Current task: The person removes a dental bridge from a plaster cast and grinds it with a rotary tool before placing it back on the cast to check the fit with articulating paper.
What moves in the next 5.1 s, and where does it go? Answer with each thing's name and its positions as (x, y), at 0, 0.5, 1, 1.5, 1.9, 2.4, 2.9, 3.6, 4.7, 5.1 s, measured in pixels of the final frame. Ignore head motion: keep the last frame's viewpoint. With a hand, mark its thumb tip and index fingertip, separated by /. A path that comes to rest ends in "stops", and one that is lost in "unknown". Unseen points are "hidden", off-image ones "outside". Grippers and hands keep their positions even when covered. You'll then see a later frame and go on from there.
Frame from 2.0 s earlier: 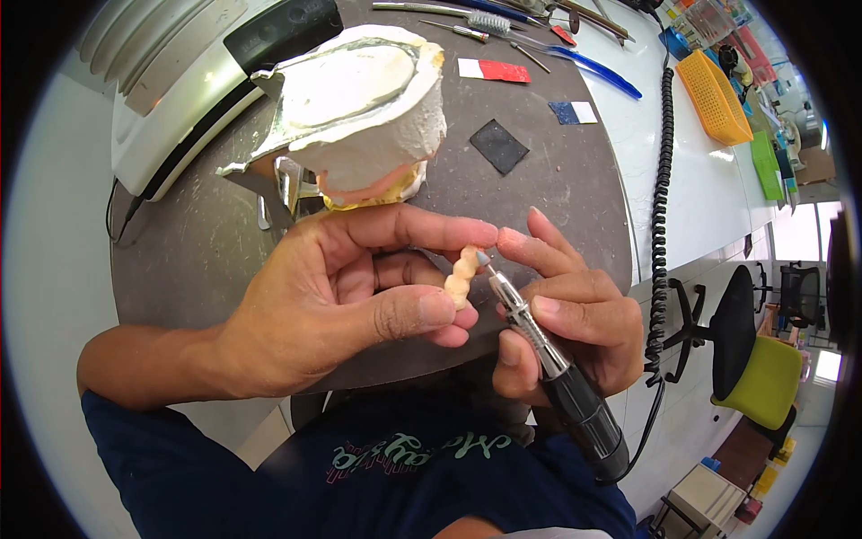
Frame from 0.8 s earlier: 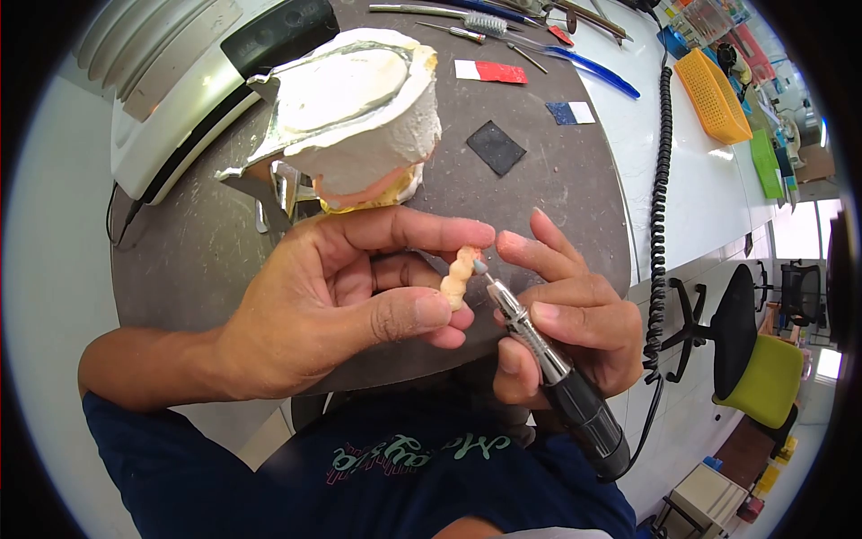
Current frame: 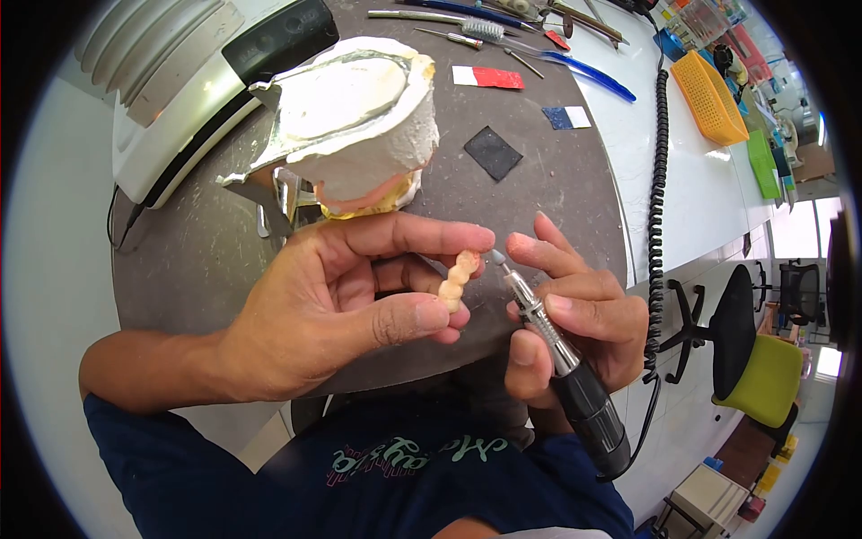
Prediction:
right hand: (496, 333)/(560, 301) (492, 328)/(560, 293) (483, 324)/(546, 295) (498, 328)/(546, 283) (485, 331)/(546, 302) (495, 334)/(543, 291) (483, 333)/(540, 299) (492, 337)/(548, 293) (478, 337)/(535, 305) (485, 331)/(545, 296)

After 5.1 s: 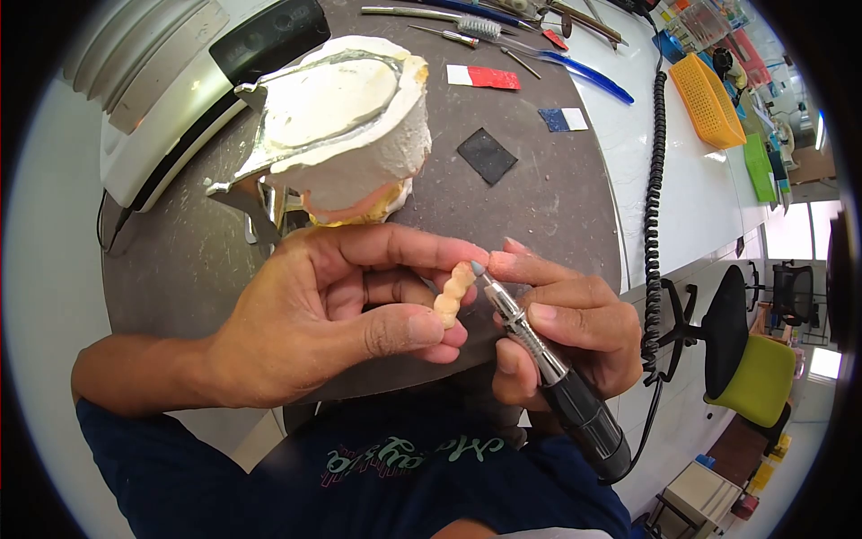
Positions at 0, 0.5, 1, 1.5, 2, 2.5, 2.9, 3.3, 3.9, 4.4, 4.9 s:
right hand: (476, 342)/(538, 309) (469, 344)/(530, 312) (471, 346)/(531, 312) (460, 352)/(516, 317) (459, 348)/(515, 313) (464, 348)/(516, 308) (467, 338)/(517, 307) (477, 340)/(538, 306) (473, 338)/(533, 307) stops

